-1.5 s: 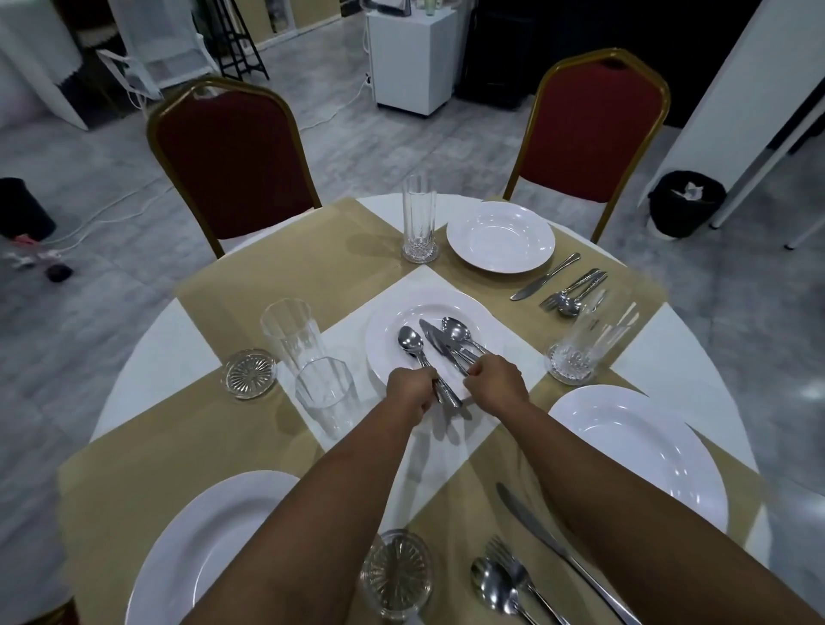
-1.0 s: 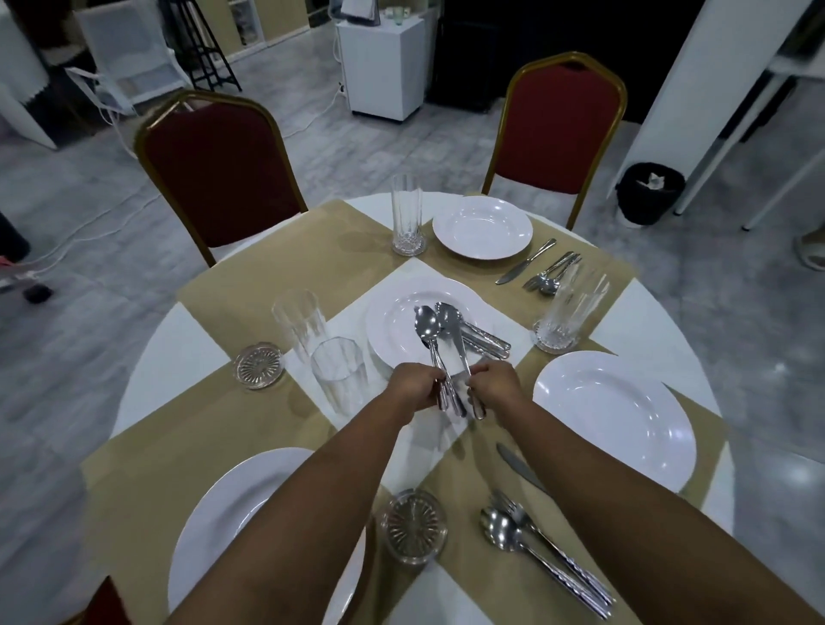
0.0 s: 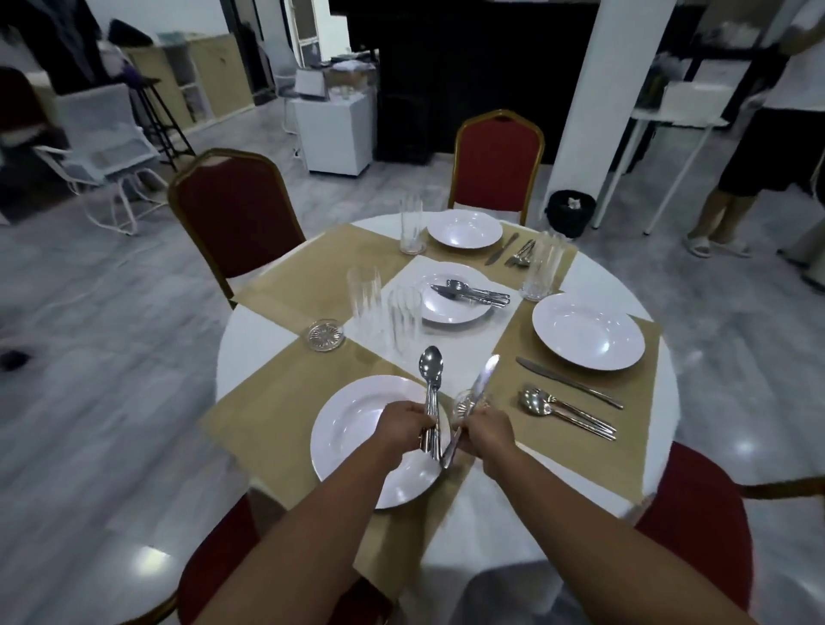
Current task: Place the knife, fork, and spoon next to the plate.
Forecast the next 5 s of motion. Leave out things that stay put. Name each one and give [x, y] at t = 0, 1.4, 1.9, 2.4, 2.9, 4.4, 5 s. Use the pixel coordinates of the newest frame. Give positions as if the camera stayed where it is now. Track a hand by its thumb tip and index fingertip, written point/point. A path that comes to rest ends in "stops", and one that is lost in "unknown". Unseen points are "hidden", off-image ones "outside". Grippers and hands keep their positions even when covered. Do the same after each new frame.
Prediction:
silver table knife: [470, 408] [306, 401] [304, 404] [311, 404] [321, 407] stops
silver spoon: [431, 393] [264, 390] [270, 392] [268, 391] [270, 392] [268, 388] [279, 378]
silver fork: [436, 403] [264, 400] [268, 403] [267, 403] [268, 402] [272, 402] [296, 388]
left hand: [431, 425]/[436, 419] [260, 411]/[262, 410] [262, 411]/[263, 411] [262, 411]/[262, 410] [261, 410]/[263, 410] [261, 415]/[266, 412] [261, 398]/[268, 395]
right hand: [459, 428]/[457, 424] [293, 401]/[295, 398] [289, 393]/[300, 374] [273, 417]/[306, 397] [278, 422]/[316, 403] [281, 399]/[285, 409] [296, 385]/[292, 386]

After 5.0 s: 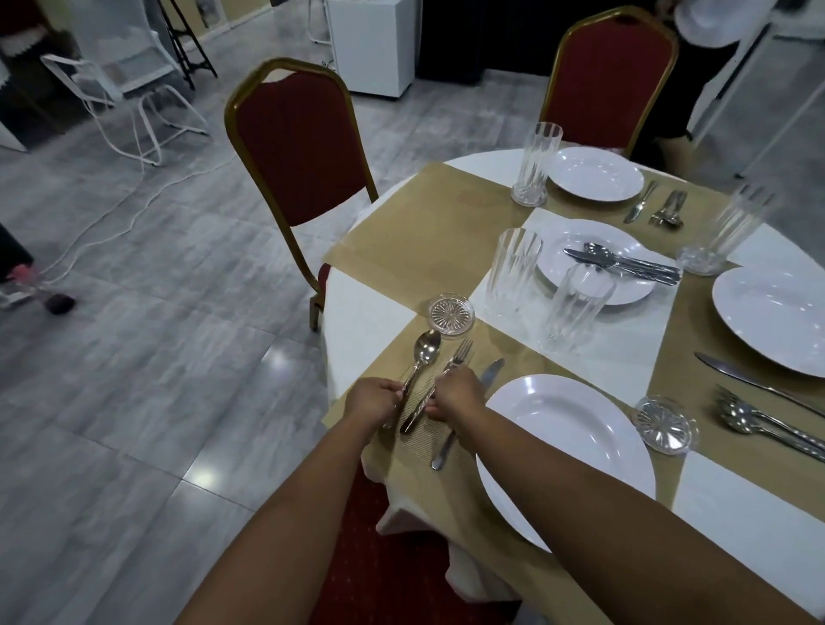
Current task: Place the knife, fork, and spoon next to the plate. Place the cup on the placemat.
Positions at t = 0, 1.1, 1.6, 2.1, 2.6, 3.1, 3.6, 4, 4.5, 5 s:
silver spoon: [414, 371] [425, 382] stops
left hand: [396, 396]/[402, 392] [411, 411]/[410, 405] [409, 410]/[412, 405] [406, 411]/[408, 404] [403, 413]/[408, 405] [401, 411]/[406, 401] [409, 422]/[405, 408] [465, 499]/[433, 467] [488, 518]/[447, 502] [493, 521]/[447, 491]
right hand: [438, 382]/[431, 382] [433, 402]/[434, 395] [432, 403]/[434, 396] [435, 405]/[441, 381] [428, 407]/[433, 404] [428, 413]/[429, 409] [449, 394]/[439, 395] [573, 345]/[595, 333] [557, 338]/[599, 313] [560, 329]/[587, 307]

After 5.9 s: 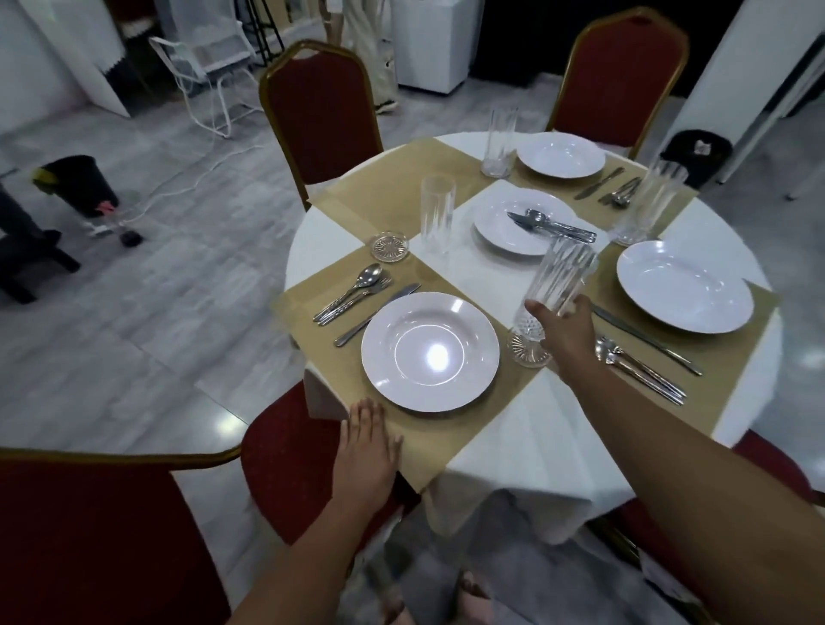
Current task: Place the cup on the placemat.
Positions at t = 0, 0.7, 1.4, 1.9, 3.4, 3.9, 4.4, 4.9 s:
tall clear glass: [553, 289] [561, 316] [546, 318] stops
left hand: [396, 430]/[373, 398] [514, 456]/[485, 429] [511, 448]/[483, 426] [519, 450]/[488, 408] outside outside outside outside
right hand: [526, 300]/[559, 294] [541, 338]/[565, 320] [531, 338]/[554, 315] [546, 369]/[566, 348] outside outside outside outside

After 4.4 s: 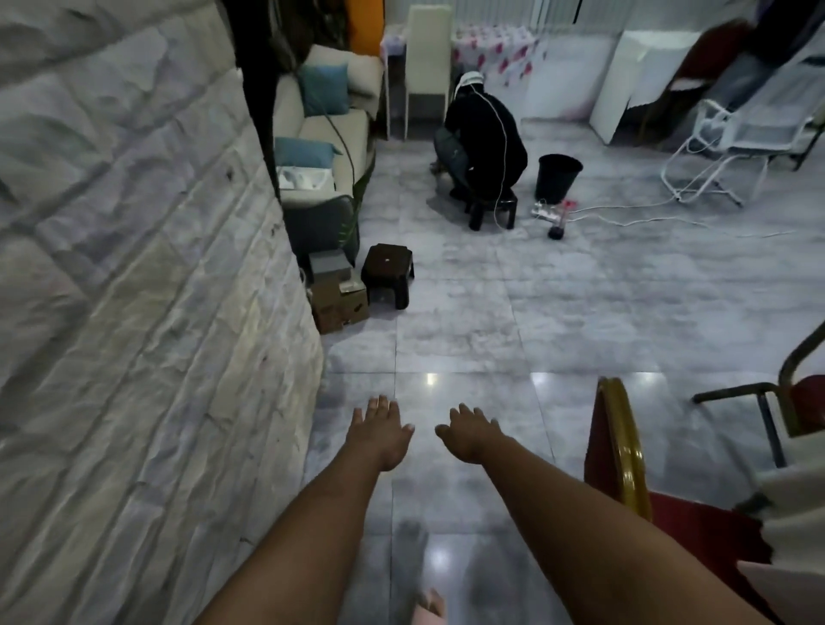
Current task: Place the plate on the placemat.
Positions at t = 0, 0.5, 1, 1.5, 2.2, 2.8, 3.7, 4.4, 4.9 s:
left hand: [410, 421]/[390, 396] [455, 318]/[444, 302] [491, 261]/[490, 250] [585, 237]/[587, 229] [678, 232]/[686, 230] [759, 258]/[775, 262] outside outside outside
right hand: [440, 424]/[455, 408] [482, 329]/[497, 324] [515, 275]/[531, 281] [601, 257]/[618, 267] [691, 260]/[693, 277] [766, 284]/[782, 308] outside outside outside

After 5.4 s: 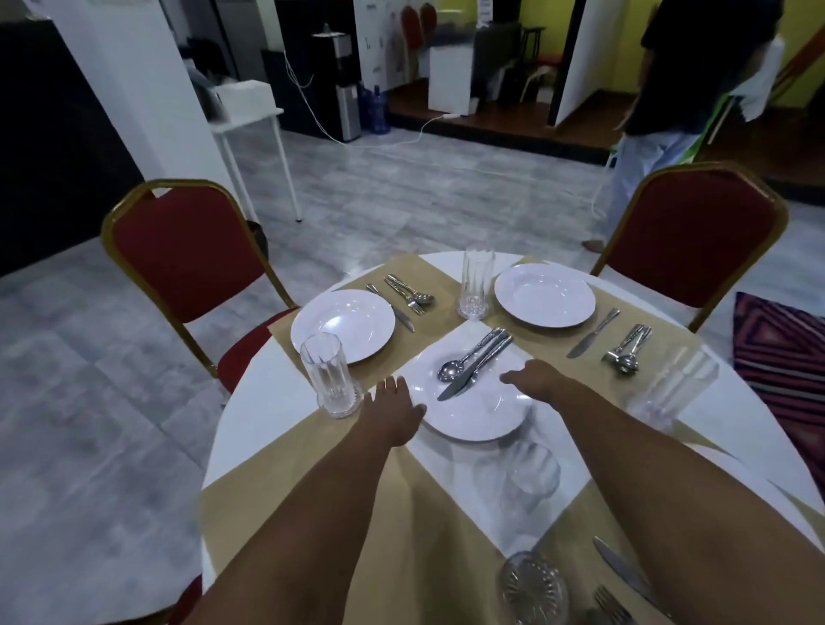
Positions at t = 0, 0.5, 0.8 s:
left hand: [421, 403]/[397, 376] [438, 426]/[403, 387] [439, 429]/[411, 382]

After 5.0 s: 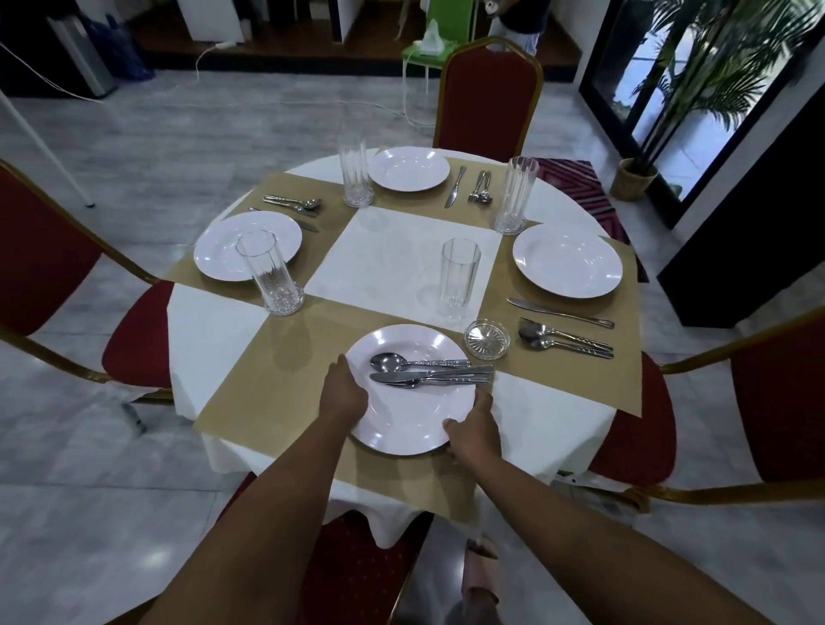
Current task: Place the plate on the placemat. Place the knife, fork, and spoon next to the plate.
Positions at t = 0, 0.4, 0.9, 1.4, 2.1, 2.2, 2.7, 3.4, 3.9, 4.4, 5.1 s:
silver table knife: [429, 378] [423, 377] [416, 374] [429, 357] [442, 363] [442, 364] [450, 362] [419, 369] [350, 370] [309, 384] [312, 385]
silver spoon and fork: [419, 363] [419, 363] [419, 363] [419, 363] [426, 381] [422, 385] [426, 378] [395, 376] [288, 385] [258, 398] [257, 398]
left hand: [353, 391]/[345, 368] [353, 393]/[347, 370] [352, 392]/[333, 371] [390, 386]/[384, 397] [423, 389]/[425, 398] [416, 392]/[418, 401] [433, 366]/[426, 378] [399, 377]/[398, 375] [301, 384]/[295, 387] [270, 395]/[268, 393] [274, 396]/[267, 396]
right hand: [451, 418]/[474, 387] [461, 371]/[455, 363] [444, 358]/[441, 355] [445, 359]/[443, 363] [452, 364]/[450, 374] [452, 364]/[451, 373] [461, 366]/[461, 374] [429, 383]/[426, 381] [352, 386]/[343, 392] [303, 394]/[298, 388] [285, 415]/[302, 396]

